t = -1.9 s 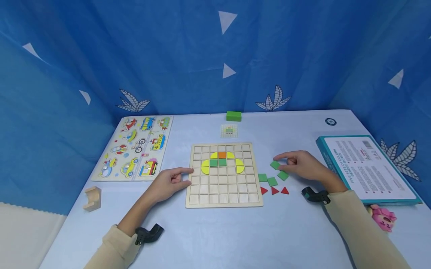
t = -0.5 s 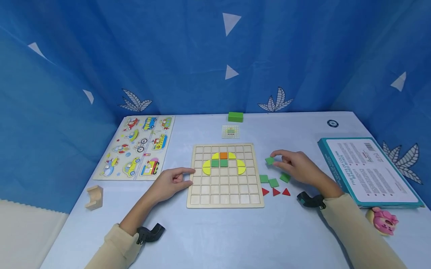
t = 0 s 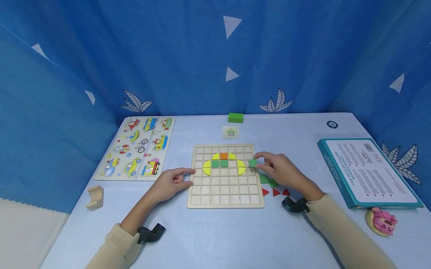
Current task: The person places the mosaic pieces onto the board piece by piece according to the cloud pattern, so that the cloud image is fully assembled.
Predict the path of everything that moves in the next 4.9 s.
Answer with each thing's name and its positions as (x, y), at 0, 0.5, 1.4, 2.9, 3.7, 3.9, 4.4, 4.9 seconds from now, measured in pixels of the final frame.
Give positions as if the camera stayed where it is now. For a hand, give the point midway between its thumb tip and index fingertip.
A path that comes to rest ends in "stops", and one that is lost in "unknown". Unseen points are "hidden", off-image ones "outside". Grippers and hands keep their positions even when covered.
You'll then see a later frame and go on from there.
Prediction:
green square tile: (253, 163) (241, 162) (232, 162) stops
green square tile: (285, 177) (285, 177) (285, 177) hidden (284, 177) (284, 177) (285, 177) (278, 173)
right hand: (255, 165) (242, 164) (233, 163) (270, 172) (289, 181) (289, 181) (289, 181) (282, 177)

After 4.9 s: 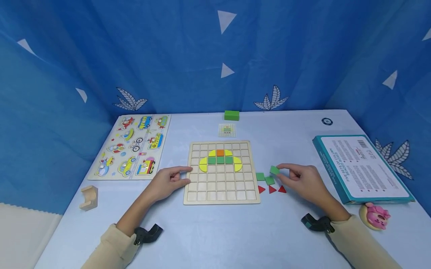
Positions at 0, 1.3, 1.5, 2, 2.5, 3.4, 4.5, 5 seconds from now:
green square tile: (274, 170) (224, 169) (219, 168) (212, 168) stops
right hand: (279, 175) (227, 171) (221, 170) (213, 170) (212, 169) (226, 161) (274, 182) (274, 183)

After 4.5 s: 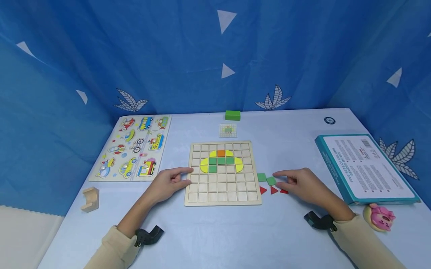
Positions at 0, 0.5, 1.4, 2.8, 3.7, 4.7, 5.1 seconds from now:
green square tile: (271, 181) (271, 181) (271, 180) (233, 174) (221, 168) stops
right hand: (276, 183) (276, 183) (274, 183) (235, 178) (223, 170) (265, 176) (265, 181)

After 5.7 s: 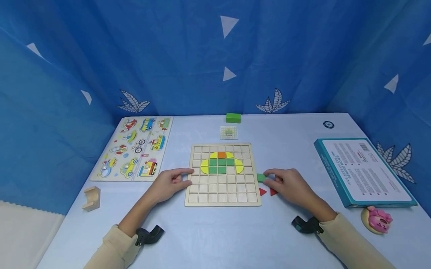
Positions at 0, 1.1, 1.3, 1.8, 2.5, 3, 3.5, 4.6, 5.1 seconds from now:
green square tile: (261, 178) (231, 169) stops
red triangle tile: (262, 192) (262, 192) (262, 192) (262, 192) (262, 192) (262, 191) (262, 193) (241, 184) (217, 178)
right hand: (265, 180) (233, 172) (232, 171) (233, 171) (253, 170) (265, 193) (262, 196) (240, 188) (215, 181)

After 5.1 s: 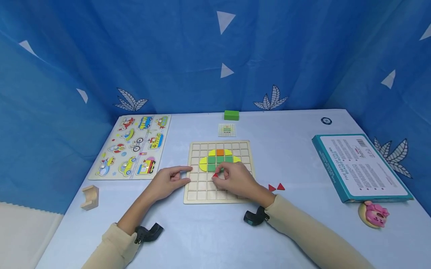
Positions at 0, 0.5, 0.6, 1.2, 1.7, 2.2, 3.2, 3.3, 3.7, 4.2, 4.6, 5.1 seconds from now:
red triangle tile: (271, 188) (271, 188) (271, 188) (271, 188) (271, 188) (270, 188) (243, 185) (237, 183) (221, 176) stops
right hand: (214, 179) (209, 177) (210, 177) (257, 179) (273, 189) (271, 190) (242, 188) (235, 187) (219, 178) (219, 177) (233, 178) (275, 186)

